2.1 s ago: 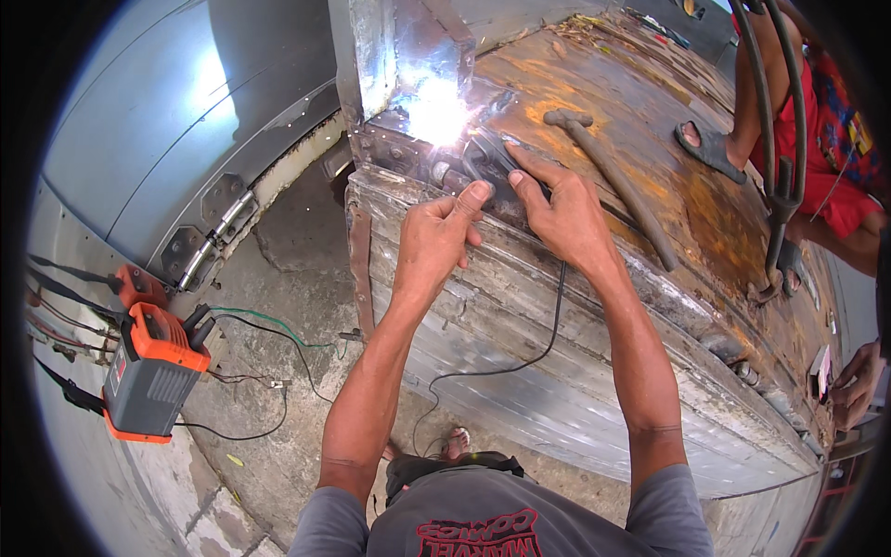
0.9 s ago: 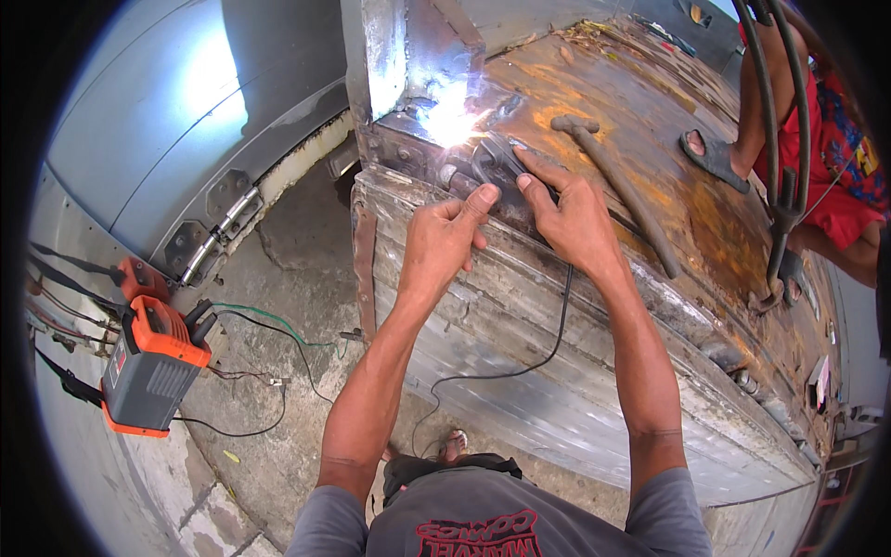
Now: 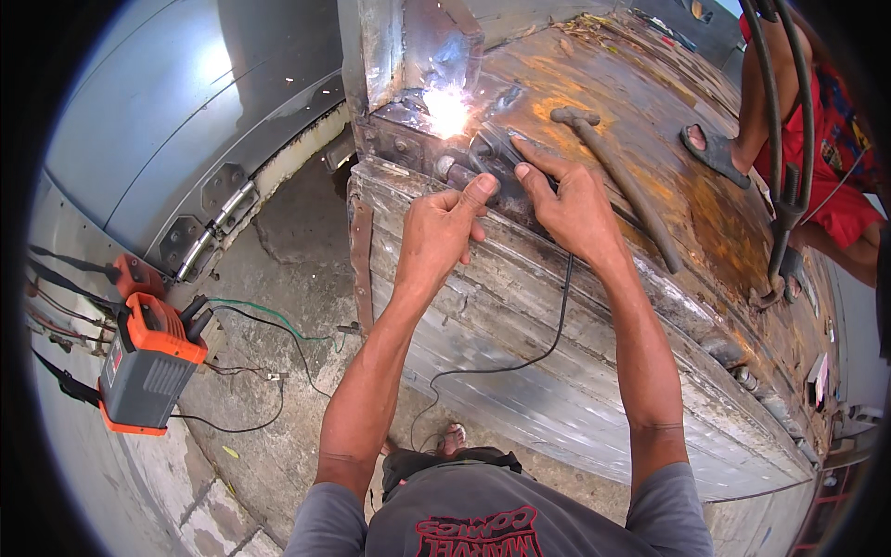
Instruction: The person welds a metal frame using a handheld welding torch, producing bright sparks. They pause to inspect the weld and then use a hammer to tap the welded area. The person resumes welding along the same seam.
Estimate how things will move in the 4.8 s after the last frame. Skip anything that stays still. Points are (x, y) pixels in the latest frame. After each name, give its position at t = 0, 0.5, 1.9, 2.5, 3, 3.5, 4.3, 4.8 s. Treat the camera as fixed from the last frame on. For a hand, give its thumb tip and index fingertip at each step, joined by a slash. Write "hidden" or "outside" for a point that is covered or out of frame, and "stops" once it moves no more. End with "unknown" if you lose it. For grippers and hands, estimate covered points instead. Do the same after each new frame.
black electrode holder (welding torch): (505, 152) (505, 151) (299, 363) (319, 442) (326, 435) (303, 434) (297, 423) (307, 423)
ball-peen hammer: (617, 173) (617, 173) (617, 173) (612, 159) (600, 14) (521, 69) outside (463, 98)
left hand: (491, 179)/(482, 221) (491, 176)/(482, 220) (328, 379)/(355, 377) (355, 470)/(350, 474) (361, 467)/(354, 469) (332, 470)/(327, 471) (323, 462)/(316, 461) (330, 461)/(324, 457)
right hand: (523, 170)/(521, 147) (525, 166)/(521, 140) (335, 396)/(327, 372) (619, 193)/(633, 171) (577, 128)/(639, 42) (513, 150)/(547, 91) unknown

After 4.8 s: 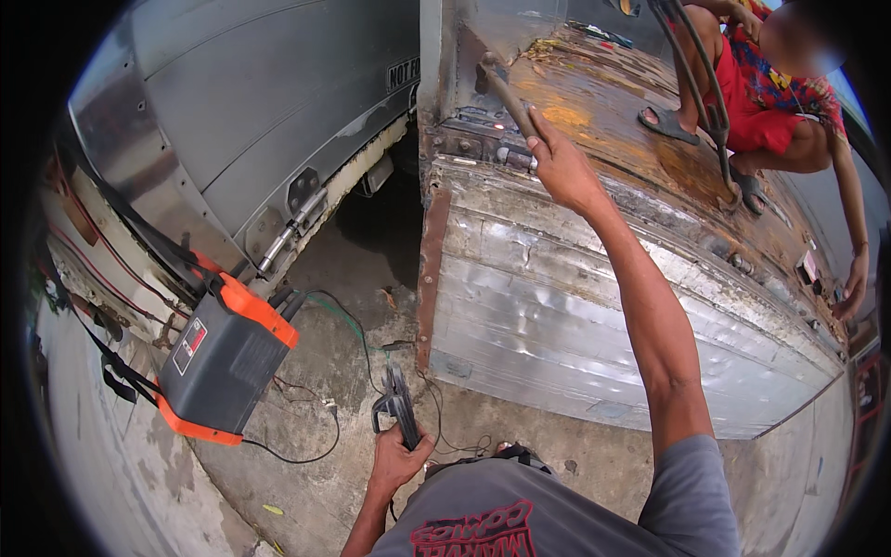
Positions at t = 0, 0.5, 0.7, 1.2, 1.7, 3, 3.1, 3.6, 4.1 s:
black electrode holder (welding torch): (400, 405) (399, 403) (396, 407) (397, 407) (390, 409) (394, 390) (401, 385) (394, 395) (387, 411)
ball-peen hammer: (514, 107) (508, 130) (513, 110) (480, 132) (513, 54) (464, 112) (458, 157) (566, 61) (533, 87)
left hand: (429, 437)/(421, 438) (426, 433)/(419, 437) (426, 437)/(417, 439) (419, 438)/(410, 436) (413, 440)/(404, 437) (415, 425)/(407, 423) (422, 421)/(413, 418) (415, 429)/(405, 426) (409, 441)/(400, 439)
right hand: (531, 136)/(533, 107) (521, 170)/(524, 133) (532, 148)/(536, 119) (498, 163)/(503, 126) (516, 119)/(539, 76) (484, 165)/(490, 133) (479, 195)/(478, 164) (560, 128)/(580, 86) (548, 133)/(557, 100)

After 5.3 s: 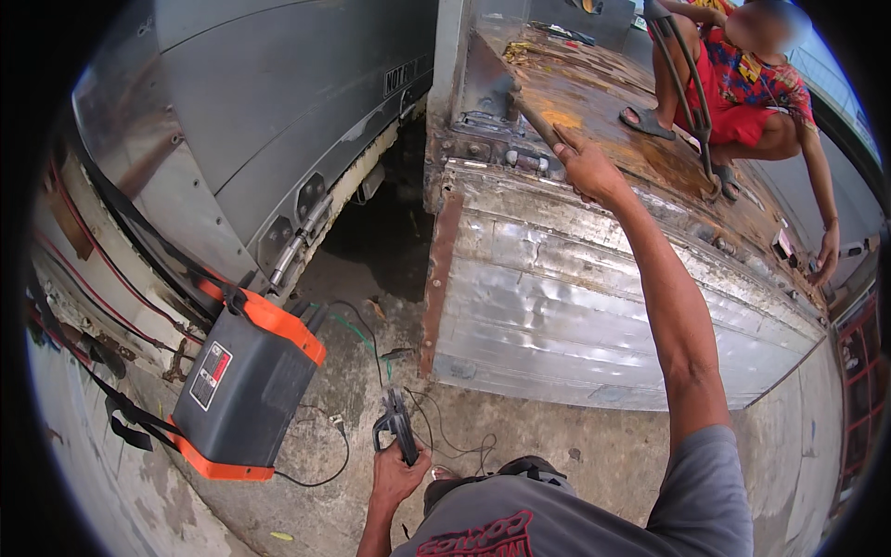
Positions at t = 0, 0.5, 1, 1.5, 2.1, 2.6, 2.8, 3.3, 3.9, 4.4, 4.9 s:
black electrode holder (welding torch): (400, 426) (430, 414) (455, 399) (479, 400) (517, 389) (528, 371) (523, 378) (522, 376) (516, 355) (482, 350) (455, 350)
ball-peen hammer: (539, 124) (540, 105) (539, 104) (545, 147) (552, 135) (554, 134) (587, 88) (544, 124) (529, 141) (527, 126) (528, 98)
left hand: (426, 453)/(418, 452) (454, 442)/(441, 440) (483, 424)/(468, 424) (510, 421)/(495, 423) (544, 407)/(530, 409) (556, 391)/(540, 393) (553, 395)/(536, 399) (556, 389)/(537, 394) (548, 375)/(529, 381) (502, 382)/(485, 380) (478, 381)/(464, 379)
right hand: (554, 147)/(555, 126) (563, 143)/(561, 119) (563, 143)/(557, 114) (572, 168)/(558, 145) (578, 152)/(563, 130) (576, 154)/(564, 129) (609, 128)/(598, 98) (576, 156)/(559, 129) (565, 170)/(551, 143) (554, 158)/(547, 129) (550, 152)/(554, 116)

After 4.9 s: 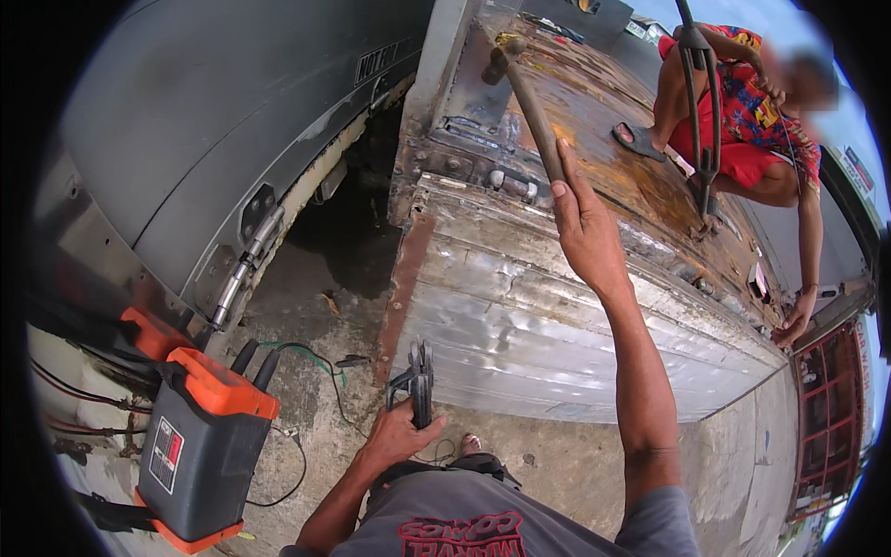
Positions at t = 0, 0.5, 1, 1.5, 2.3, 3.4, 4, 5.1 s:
black electrode holder (welding torch): (419, 386) (409, 392) (413, 387) (500, 358) (535, 332) (550, 356) (570, 360) (594, 318)
ball-peen hammer: (535, 117) (501, 170) (559, 153) (630, 187) (632, 197) stops
long grey welding rod: hidden hidden hidden hidden hidden (754, 162) (545, 373) (500, 375)
left hand: (443, 421)/(428, 415) (435, 428)/(419, 420) (448, 419)/(431, 416) (540, 384)/(522, 384) (553, 363)/(541, 365) (578, 377)/(551, 379) (590, 375)/(561, 361) (521, 382)/(483, 381)
right hand: (550, 187)/(561, 142) (530, 211)/(535, 169) (582, 199)/(584, 166) (643, 213)/(645, 198) (644, 349)/(638, 343) (749, 191)/(731, 178) (595, 352)/(589, 337) (613, 351)/(576, 340)

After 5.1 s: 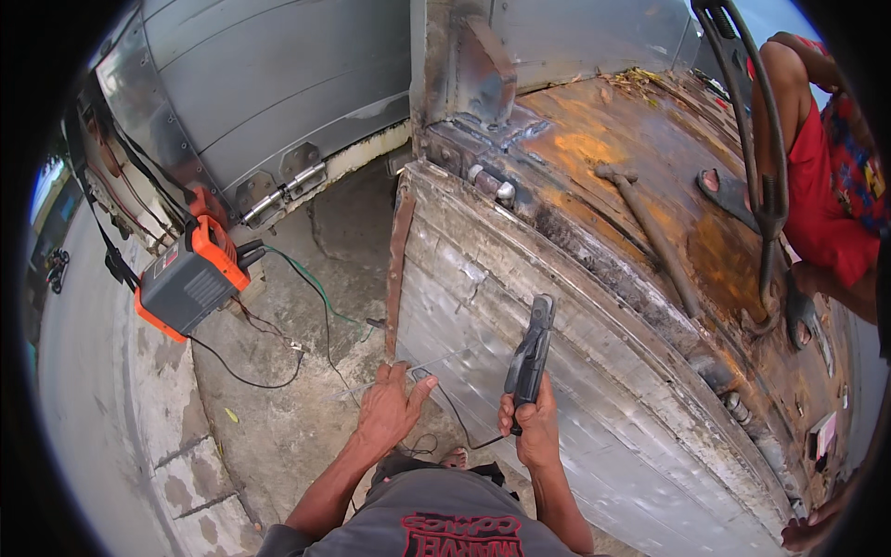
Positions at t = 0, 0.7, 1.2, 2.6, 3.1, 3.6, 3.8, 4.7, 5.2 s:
black electrode holder (welding torch): (529, 359) (484, 346) (504, 378) (497, 392) (562, 388) (619, 286) (606, 268) (626, 288) (593, 291)
long grey welding rod: (418, 368) (456, 372) (423, 359) (391, 328) hidden hidden hidden (574, 183) (547, 181)
left hand: (429, 384)/(405, 366) (474, 374)/(468, 386) (433, 351)/(418, 355) (416, 322)/(395, 328) (415, 357)/(396, 314) (379, 446)/(360, 422) (385, 458)/(366, 437) (600, 335)/(601, 317) (571, 326)/(566, 310)
right hand: (515, 403)/(507, 377) (458, 408)/(496, 348) (479, 408)/(511, 374) (494, 424)/(516, 384) (526, 429)/(571, 367) (588, 328)/(631, 291) (578, 311)/(622, 277) (620, 331)/(626, 286) (603, 325)/(617, 275)

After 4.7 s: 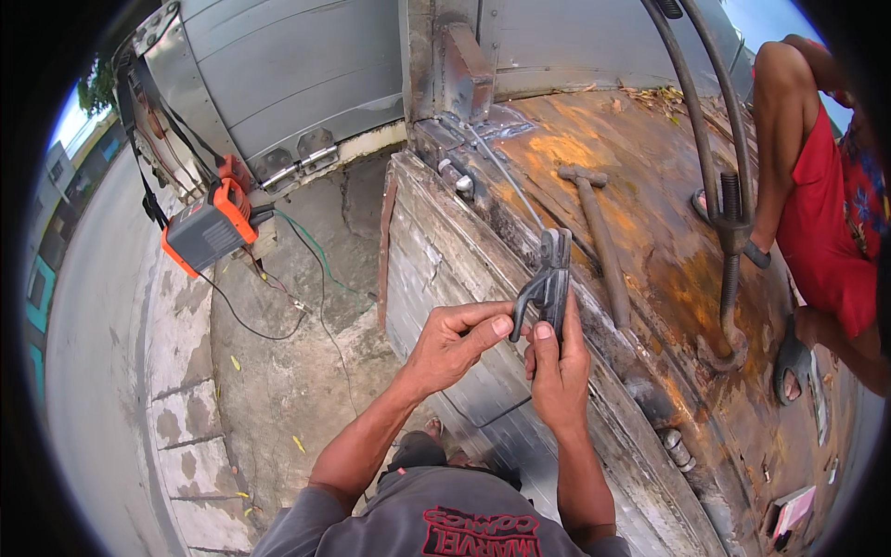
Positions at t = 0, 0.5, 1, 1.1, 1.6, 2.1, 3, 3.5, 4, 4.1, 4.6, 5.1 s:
black electrode holder (welding torch): (551, 285) (517, 283) (514, 289) (516, 290) (514, 291) (512, 289) (509, 288) (508, 281) (510, 272) stops
long grey welding rod: (505, 175) (477, 173) (480, 192) (481, 192) (480, 192) (478, 193) (475, 191) (473, 187) (471, 183) stops
left hand: (500, 322)/(517, 309) (486, 312)/(497, 299) (480, 315)/(496, 312) (481, 316)/(497, 312) (480, 318)/(495, 309) (478, 319)/(493, 308) (477, 316)/(491, 319) (471, 312)/(493, 313) (469, 300)/(479, 334) (468, 301)/(477, 335) (470, 300)/(467, 342) (469, 302)/(469, 343)
right hand: (533, 326)/(558, 285) (518, 317)/(541, 269) (514, 322)/(537, 274) (515, 323)/(538, 274) (514, 324)/(538, 275) (513, 325)/(535, 275) (509, 323)/(534, 274) (507, 319)/(532, 266) (509, 309)/(534, 256) stops

